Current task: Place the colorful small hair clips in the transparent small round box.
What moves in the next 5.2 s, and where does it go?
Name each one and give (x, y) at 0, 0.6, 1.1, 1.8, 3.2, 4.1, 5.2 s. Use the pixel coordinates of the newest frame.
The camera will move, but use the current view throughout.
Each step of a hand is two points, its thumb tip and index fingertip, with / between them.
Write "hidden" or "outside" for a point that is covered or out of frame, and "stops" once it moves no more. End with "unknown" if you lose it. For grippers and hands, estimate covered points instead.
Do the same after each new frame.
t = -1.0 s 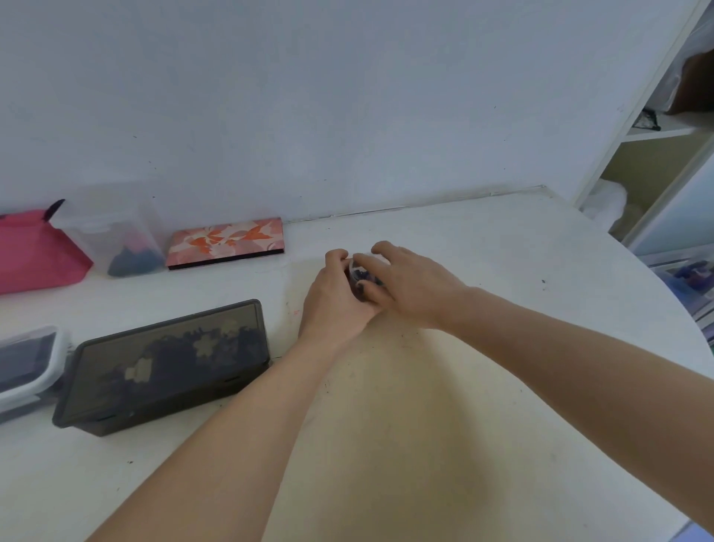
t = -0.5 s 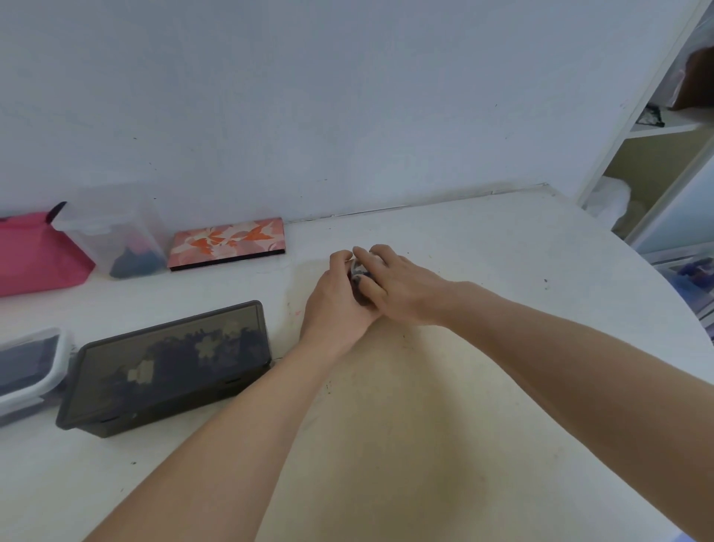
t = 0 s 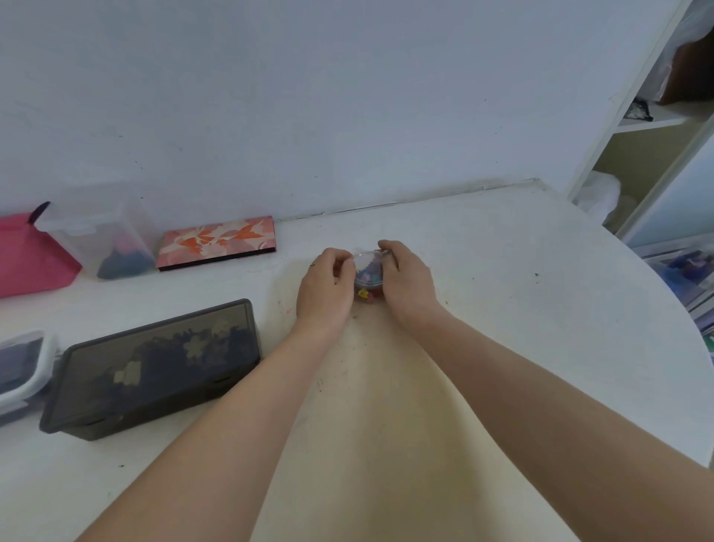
small transparent round box of colorful hair clips: (368, 276) (368, 276) (371, 279) (331, 240) (290, 222) stops
dark translucent rectangular box: (156, 368) (156, 368) (156, 368) (156, 368) (189, 366) (376, 221) (358, 208)
left hand: (347, 263)/(353, 259) (344, 260)/(354, 248) (356, 260)/(356, 247) (338, 246)/(316, 231) (209, 402)/(217, 313) (399, 233)/(396, 193) (200, 283)/(162, 238)
right hand: (395, 257)/(383, 243) (399, 256)/(385, 239) (398, 257)/(401, 236) (352, 238)/(350, 231) (249, 326)/(249, 325) (437, 198)/(429, 216) (263, 249)/(271, 237)

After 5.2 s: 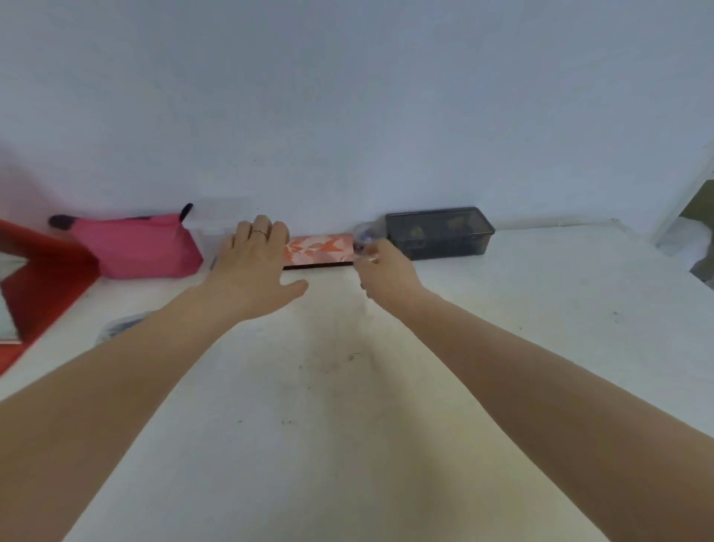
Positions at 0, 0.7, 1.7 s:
clear container with white-rimmed lid: (132, 329) (250, 318) (529, 239)
left hand: (309, 281)/(283, 242) (237, 361)/(227, 299) (535, 245)/(525, 218)
right hand: (360, 259)/(364, 250) (268, 301)/(274, 312) (573, 225)/(568, 225)

